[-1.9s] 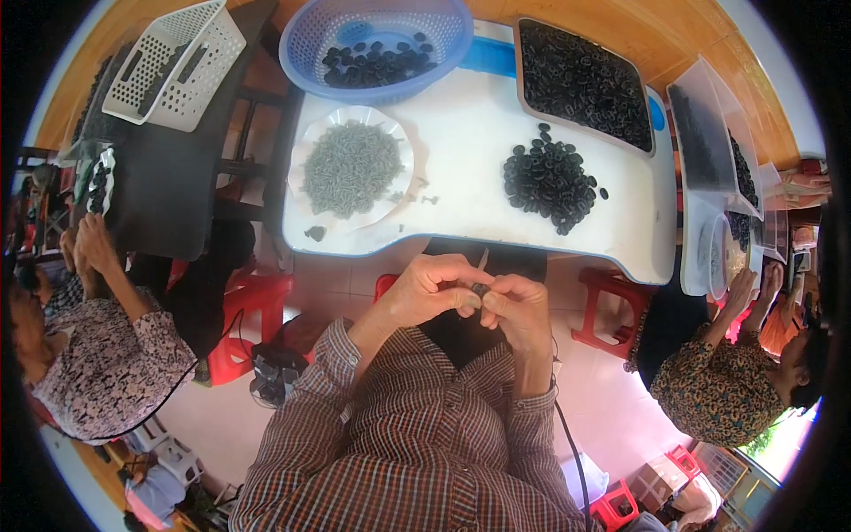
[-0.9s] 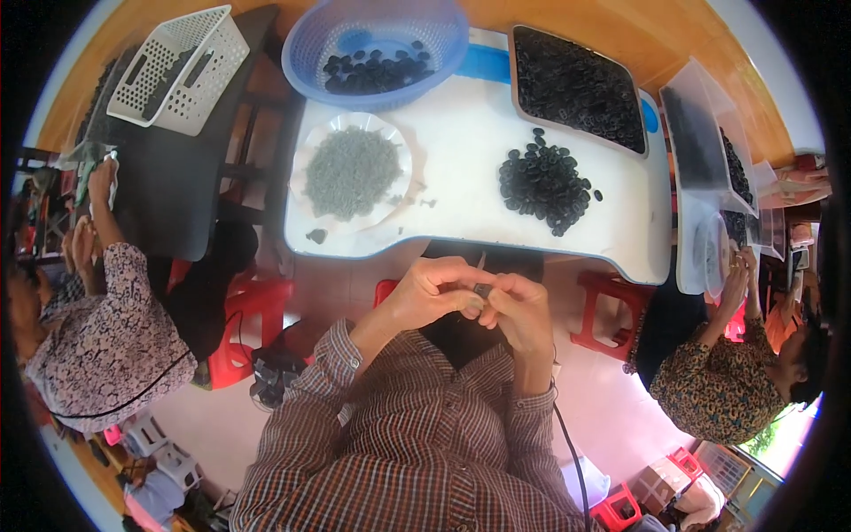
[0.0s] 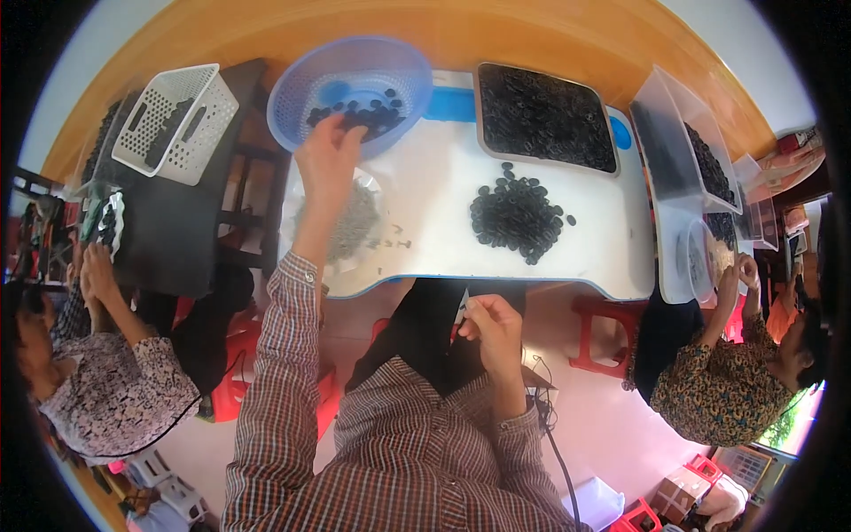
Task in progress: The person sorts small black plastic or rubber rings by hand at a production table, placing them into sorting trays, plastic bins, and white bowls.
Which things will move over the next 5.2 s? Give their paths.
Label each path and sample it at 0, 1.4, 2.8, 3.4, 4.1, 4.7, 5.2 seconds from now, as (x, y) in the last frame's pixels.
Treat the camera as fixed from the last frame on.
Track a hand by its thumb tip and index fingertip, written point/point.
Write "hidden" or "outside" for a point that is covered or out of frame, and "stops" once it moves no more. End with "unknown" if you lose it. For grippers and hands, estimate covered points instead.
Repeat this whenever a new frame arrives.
red-handled metal tool: (460, 314) (458, 310) (452, 312) (450, 321) (446, 327) stops
black oval plastic shell: hidden (463, 260) (463, 270) (451, 290) stops
left hand: (360, 131)/(344, 119) (442, 272)/(444, 260) (405, 265)/(401, 248) (403, 273)/(403, 264) (412, 278)/(408, 265) (413, 283)/(411, 269) (414, 281)/(413, 271)
right hand: (474, 301)/(469, 305) (478, 293)/(475, 296) (465, 273)/(470, 267) (456, 295)/(455, 287) stops

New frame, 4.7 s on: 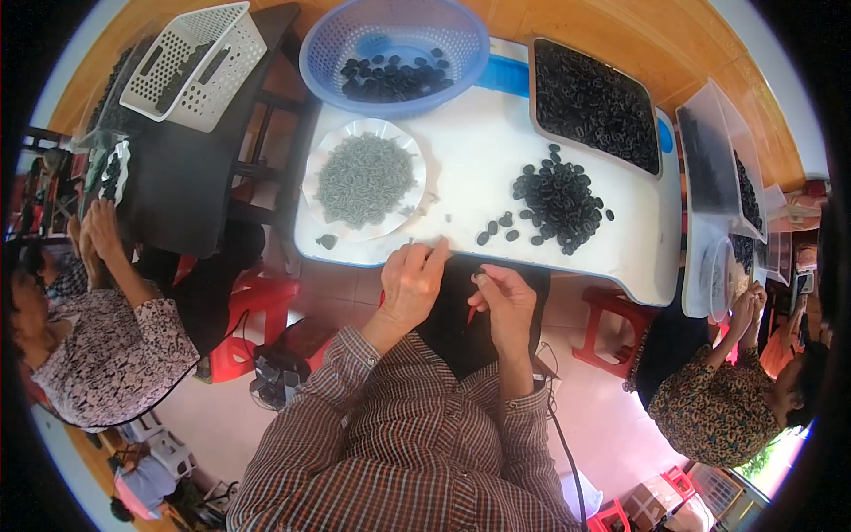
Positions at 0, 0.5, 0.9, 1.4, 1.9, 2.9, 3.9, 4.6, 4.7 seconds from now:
small gray spring: hidden hidden (449, 250) (465, 275) (468, 276) hidden (470, 279) stops
left hand: (443, 258)/(443, 242) (444, 256)/(445, 245) (442, 256)/(445, 249) (456, 272)/(457, 263) (458, 272)/(465, 273) unknown

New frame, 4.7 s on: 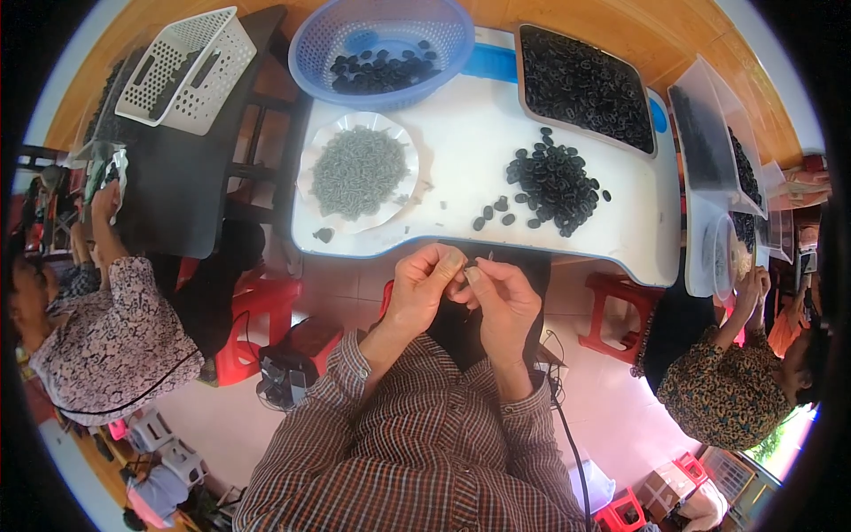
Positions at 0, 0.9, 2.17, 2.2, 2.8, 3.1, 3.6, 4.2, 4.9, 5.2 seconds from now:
red-handled metal tool: hidden (481, 279) (477, 297) (478, 296) (485, 281) (487, 280) (485, 279) (486, 272) stops
black oval plastic shell: (469, 266) (469, 267) (483, 261) (484, 260) (501, 258) (502, 258) (502, 259) (499, 267) stops
black oval plastic cap: (479, 223) (479, 223) (479, 223) (479, 223) (480, 225) (481, 233) (484, 248) (472, 261) (471, 258) (476, 264)
left hand: (456, 255)/(461, 265) (460, 260)/(463, 266) (471, 252)/(473, 256) (470, 251)/(473, 254) (484, 233)/(478, 223) (480, 238)/(479, 228) (478, 256)/(483, 230) (462, 269)/(478, 248) (466, 266)/(477, 244) (472, 275)/(480, 251)
right hand: (477, 273)/(478, 262) (472, 275)/(475, 270) (491, 267)/(493, 256) (492, 267)/(495, 256) (507, 266)/(509, 257) (509, 267)/(511, 258) (511, 266)/(512, 257) (511, 274)/(511, 263) stops

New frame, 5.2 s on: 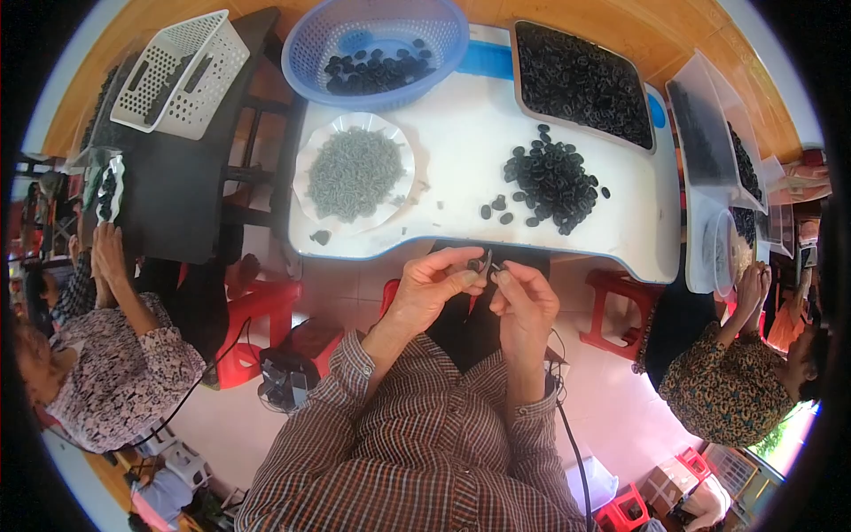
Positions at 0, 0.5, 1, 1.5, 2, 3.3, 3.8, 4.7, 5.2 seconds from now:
black oval plastic shell: (497, 267) (493, 270) (488, 274) (487, 274) (485, 274) (478, 277) stops
right hand: (508, 274)/(508, 263) (503, 276)/(504, 265) (494, 282)/(497, 270) (494, 281)/(496, 269) (492, 281)/(495, 270) (487, 283)/(488, 271) (488, 284)/(486, 276) (486, 282)/(481, 281) (491, 278)/(483, 284)

